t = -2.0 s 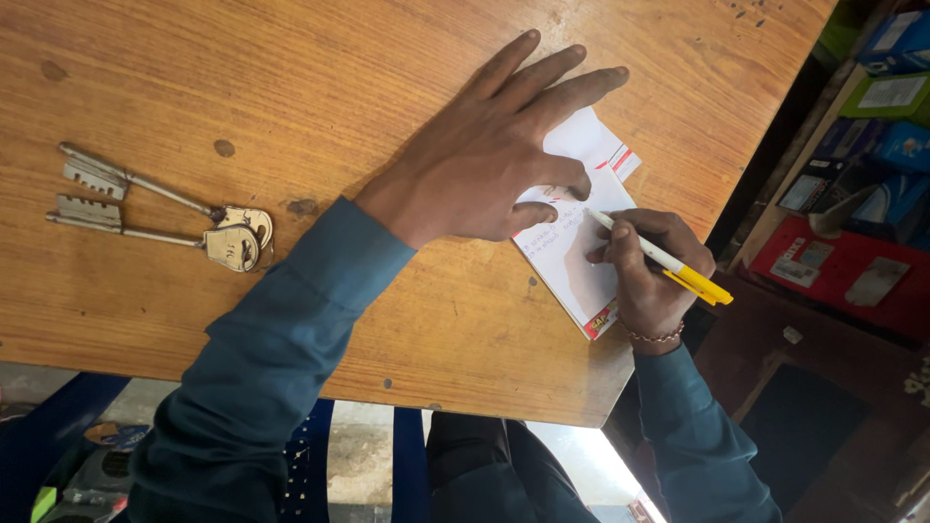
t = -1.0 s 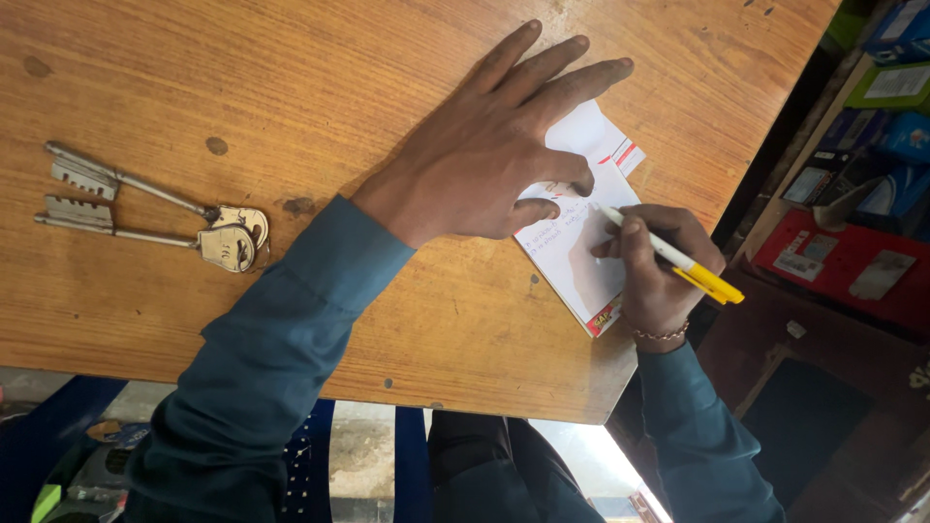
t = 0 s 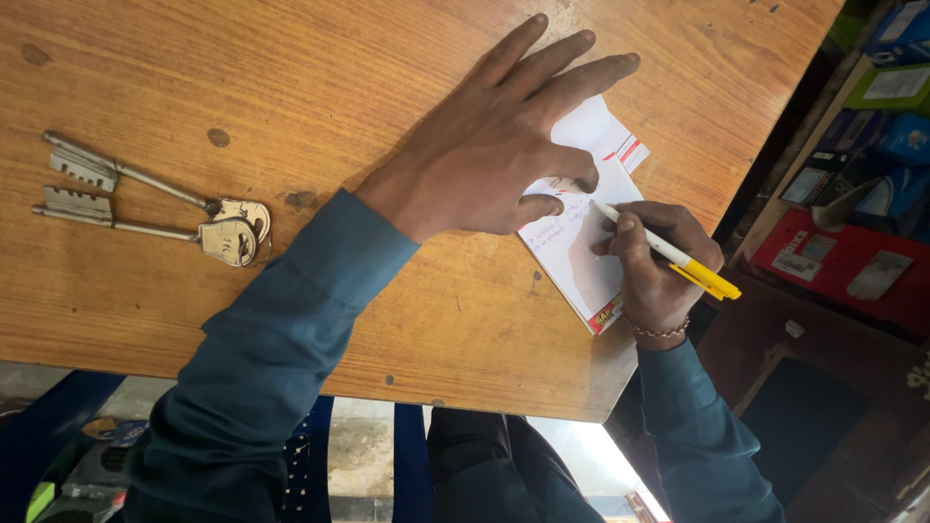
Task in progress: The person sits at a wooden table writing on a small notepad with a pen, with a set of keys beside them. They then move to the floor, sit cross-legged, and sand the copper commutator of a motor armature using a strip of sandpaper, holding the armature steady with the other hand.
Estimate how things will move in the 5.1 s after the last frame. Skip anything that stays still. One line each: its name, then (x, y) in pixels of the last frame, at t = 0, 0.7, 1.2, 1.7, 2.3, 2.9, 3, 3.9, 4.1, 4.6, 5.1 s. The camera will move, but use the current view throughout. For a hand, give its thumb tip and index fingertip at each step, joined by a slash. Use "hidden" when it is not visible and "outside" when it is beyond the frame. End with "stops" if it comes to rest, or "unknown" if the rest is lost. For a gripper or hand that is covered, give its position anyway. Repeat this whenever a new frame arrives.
white and yellow pen: (666, 248) (665, 248) (669, 250) (667, 251) (673, 245) (683, 247) (677, 246) (671, 248) (672, 248) (670, 241) (695, 238)
right hand: (627, 217)/(623, 214) (629, 217)/(625, 216) (631, 217)/(627, 218) (632, 216)/(627, 219) (638, 212)/(633, 214) (649, 208)/(642, 210) (642, 212)/(636, 213) (636, 212)/(629, 216) (636, 215)/(630, 216) (636, 208)/(630, 212) (666, 200)/(654, 207)

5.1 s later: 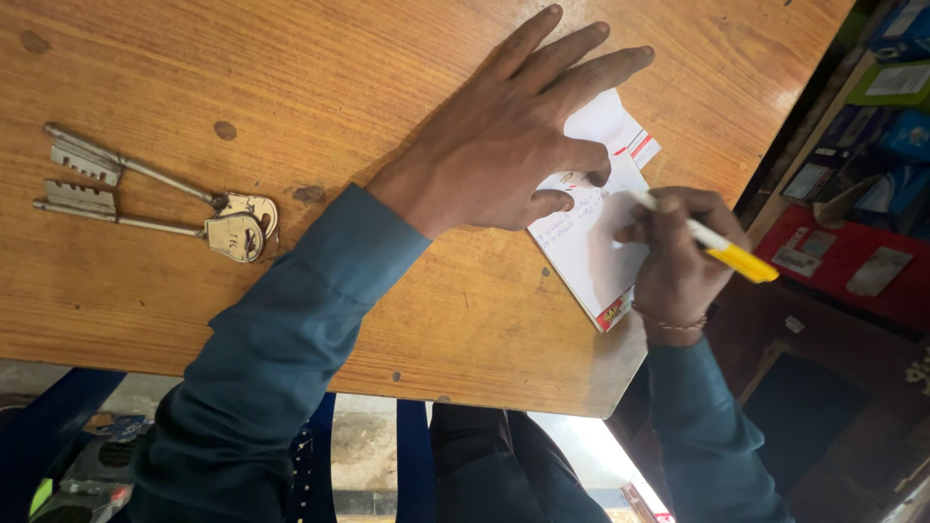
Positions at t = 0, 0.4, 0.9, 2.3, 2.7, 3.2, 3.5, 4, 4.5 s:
white and yellow pen: (703, 234) (692, 249) (681, 239) (688, 228) (696, 225) (706, 220) (693, 229) (712, 224) (628, 312)
right hand: (674, 196)/(661, 203) (658, 210)/(653, 210) (642, 207)/(638, 207) (647, 194)/(648, 193) (656, 190)/(653, 192) (662, 190)/(657, 193) (652, 199)/(650, 200) (682, 193)/(674, 193) (587, 281)/(594, 266)

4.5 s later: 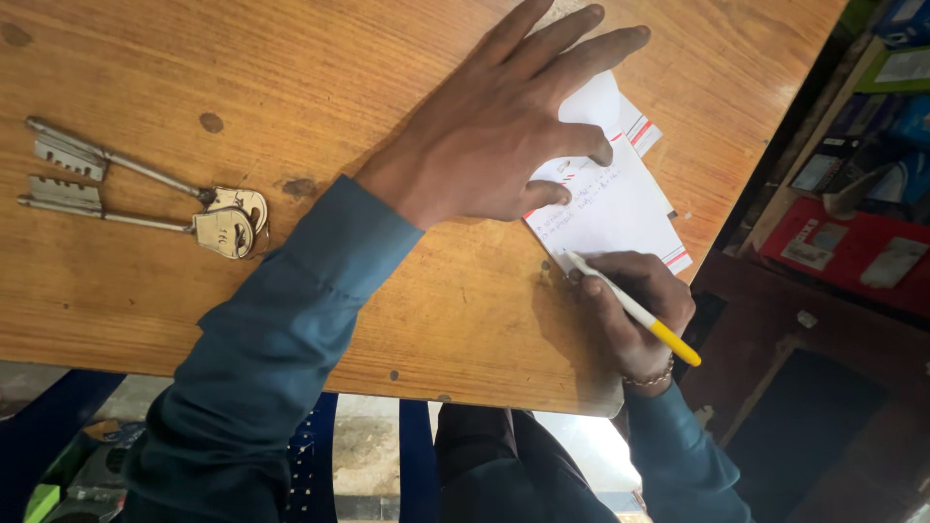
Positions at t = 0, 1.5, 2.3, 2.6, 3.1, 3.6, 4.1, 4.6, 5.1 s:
right hand: (589, 275)/(596, 260) (570, 277)/(576, 266) (581, 268)/(589, 256) (583, 267)/(590, 257) (593, 260)/(596, 257) stops

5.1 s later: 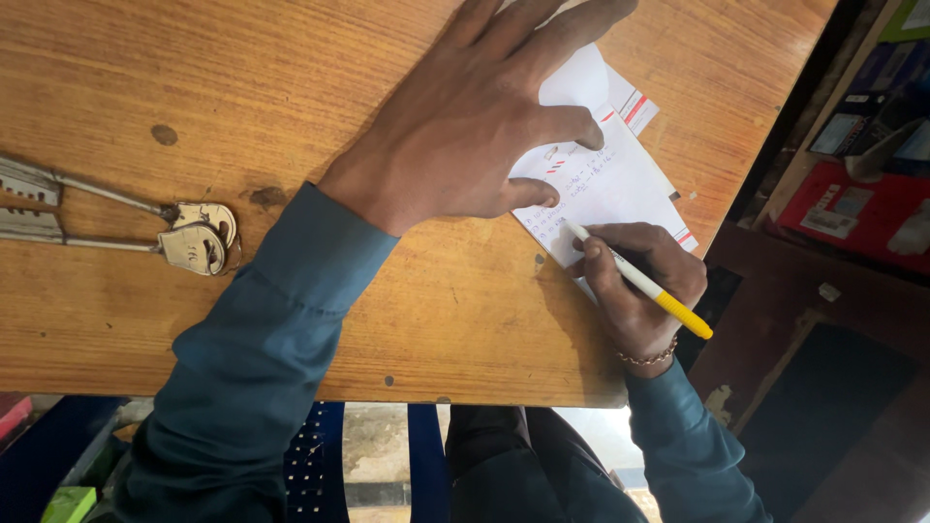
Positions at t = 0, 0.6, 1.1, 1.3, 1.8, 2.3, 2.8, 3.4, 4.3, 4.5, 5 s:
white and yellow pen: (638, 279) (647, 277) (643, 274) (698, 236) (655, 264) (656, 263) (661, 258) (662, 258) (667, 257) (715, 227) (671, 246)
left hand: (542, 191)/(574, 145) (543, 197)/(580, 146) (541, 197)/(578, 146) (540, 194)/(582, 147) (544, 201)/(572, 176) (540, 203)/(565, 175) (540, 203)/(564, 176) (540, 205)/(565, 175) (541, 203)/(566, 175) (542, 205)/(570, 177) (533, 204)/(572, 165)
right hand: (592, 243)/(598, 236) (604, 238)/(603, 236) (598, 239)/(597, 236) (667, 206)/(651, 209) (607, 226)/(609, 223) (608, 224)/(612, 223) (616, 223)/(614, 219) (623, 220)/(619, 218) (624, 221)/(622, 221) (672, 197)/(659, 209) (621, 214)/(622, 208)

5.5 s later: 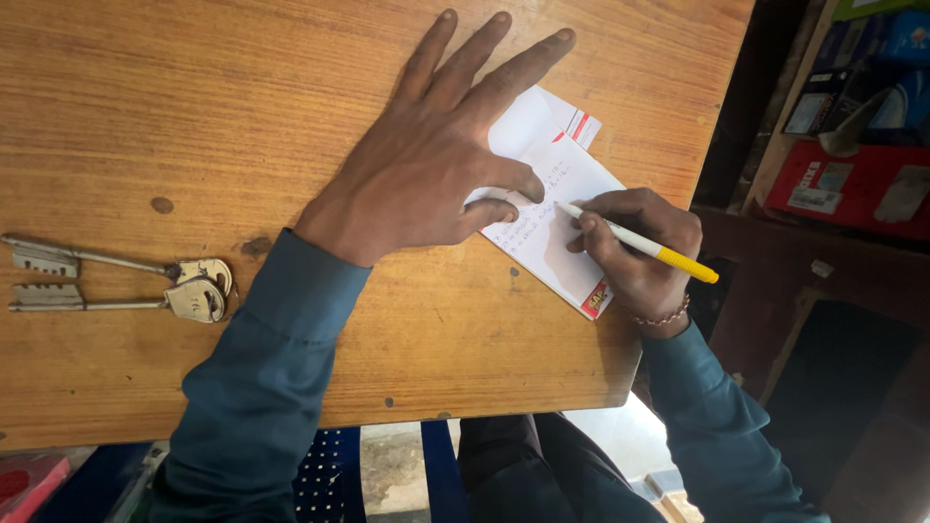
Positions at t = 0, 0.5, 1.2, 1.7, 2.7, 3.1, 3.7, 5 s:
white and yellow pen: (636, 241) (639, 241) (643, 237) (643, 236) (646, 233) (653, 231) stops
right hand: (585, 217)/(589, 209) (590, 217)/(592, 212) (596, 210)/(596, 208) (597, 210)/(596, 205) (598, 208)/(597, 203) (607, 203)/(602, 203) (604, 203)/(603, 202) (612, 200)/(610, 203)

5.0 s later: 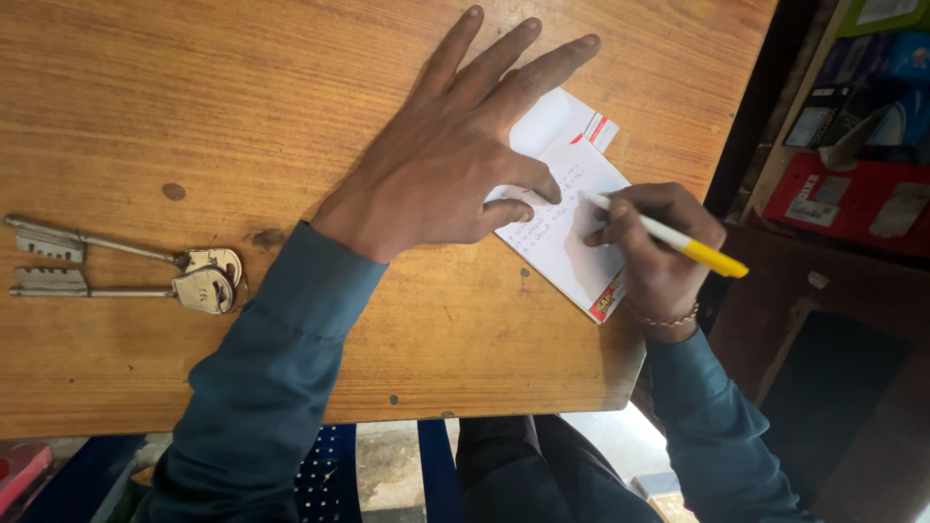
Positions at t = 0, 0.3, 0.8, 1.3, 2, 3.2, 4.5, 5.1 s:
white and yellow pen: (663, 232) (686, 207) (671, 231) (653, 240) (657, 240) (664, 235) (663, 232) (676, 226)
left hand: (519, 222)/(543, 197) (520, 222)/(544, 196) (524, 220)/(551, 167) (517, 227)/(549, 181) (534, 204)/(545, 172) (538, 195)/(562, 158) (539, 196)/(560, 160) (537, 196)/(554, 166)
right hand: (622, 205)/(619, 208) (637, 189)/(632, 187) (627, 203)/(621, 205) (613, 219)/(623, 200) (611, 213)/(621, 203) (621, 206)/(625, 203) (622, 203)/(626, 202) (638, 194)/(641, 199)

